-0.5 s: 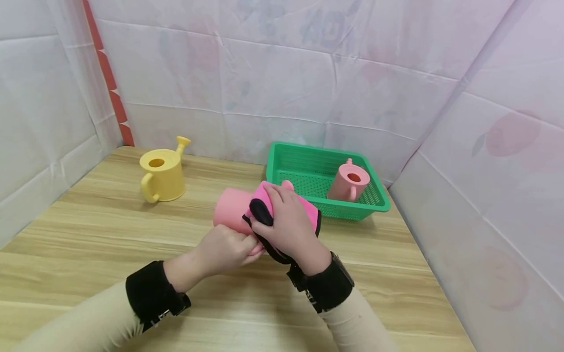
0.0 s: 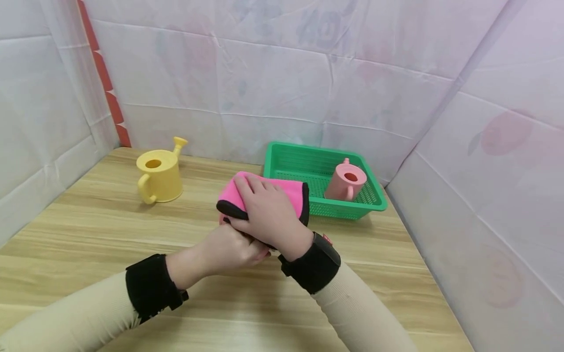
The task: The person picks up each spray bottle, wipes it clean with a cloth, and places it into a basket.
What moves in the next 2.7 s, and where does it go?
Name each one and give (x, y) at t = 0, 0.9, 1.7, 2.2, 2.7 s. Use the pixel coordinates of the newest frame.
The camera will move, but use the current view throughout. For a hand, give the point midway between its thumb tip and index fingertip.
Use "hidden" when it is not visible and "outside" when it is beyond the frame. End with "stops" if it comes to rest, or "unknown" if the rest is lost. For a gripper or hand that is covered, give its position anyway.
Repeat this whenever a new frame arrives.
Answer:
pink watering can: (244, 221) (226, 191) (246, 218) (221, 188) hidden
pink cloth with black trim: (263, 198) (259, 194) (248, 192) (254, 194) hidden
left hand: (271, 250) (249, 228) (254, 248) (242, 228) unknown
right hand: (239, 199) (248, 192) (237, 184) (247, 189) unknown

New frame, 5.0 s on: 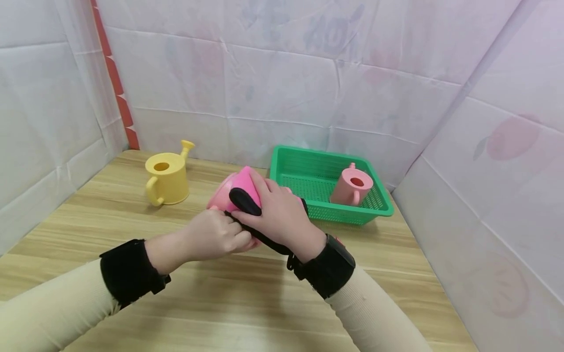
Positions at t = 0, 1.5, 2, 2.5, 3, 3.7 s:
pink watering can: (227, 198) (237, 212) (227, 192) (226, 193) (232, 199) hidden
left hand: (254, 242) (262, 245) (251, 231) (247, 231) (257, 244) unknown

